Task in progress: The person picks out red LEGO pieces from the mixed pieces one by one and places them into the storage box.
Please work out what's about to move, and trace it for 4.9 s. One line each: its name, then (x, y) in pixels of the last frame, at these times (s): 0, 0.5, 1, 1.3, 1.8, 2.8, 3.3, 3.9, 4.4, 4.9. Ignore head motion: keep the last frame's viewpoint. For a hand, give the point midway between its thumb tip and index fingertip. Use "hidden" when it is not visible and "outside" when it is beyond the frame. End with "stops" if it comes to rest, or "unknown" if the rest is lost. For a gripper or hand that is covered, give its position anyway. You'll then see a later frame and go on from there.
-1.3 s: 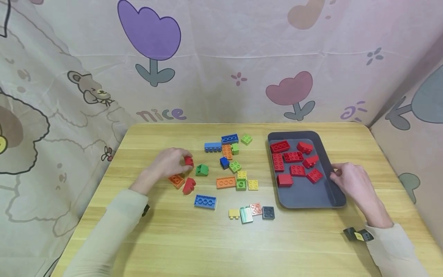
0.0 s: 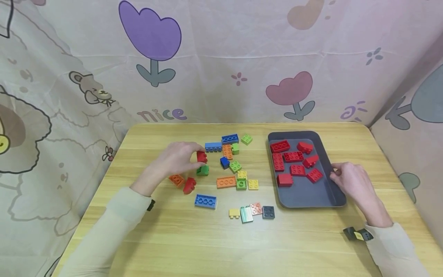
small red LEGO brick: (201, 157) (216, 160) (237, 164) (249, 169) (265, 174) (292, 175) (301, 176) (300, 182) stops
left hand: (199, 160) (216, 163) (237, 168) (249, 173) (266, 178) (294, 179) (302, 181) (301, 187) (297, 189) (297, 189)

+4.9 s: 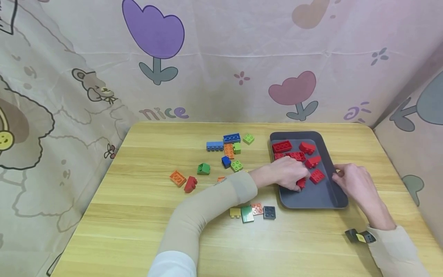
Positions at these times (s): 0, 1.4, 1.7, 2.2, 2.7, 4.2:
left hand: (298, 189) (278, 177) (267, 169) (235, 168) (207, 168) (189, 188)

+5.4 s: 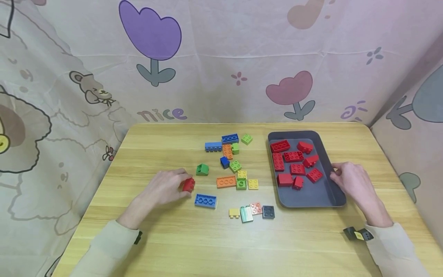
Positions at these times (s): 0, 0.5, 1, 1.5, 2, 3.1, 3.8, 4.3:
curved red LEGO brick: (189, 185) (188, 182) (199, 180) (215, 181) (229, 183) (256, 187) (275, 189) (290, 191)
left hand: (185, 188) (185, 184) (196, 184) (213, 185) (229, 187) (255, 190) (276, 194) (291, 197)

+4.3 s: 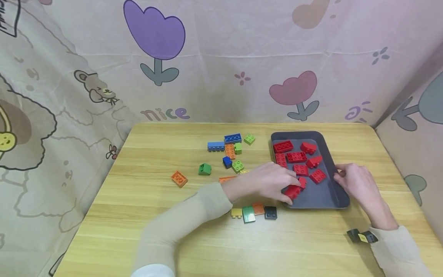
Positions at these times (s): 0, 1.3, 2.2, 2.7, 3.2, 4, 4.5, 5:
left hand: (294, 198) (293, 202) (292, 202) (292, 202) (295, 202) (282, 194) (266, 191) (249, 183)

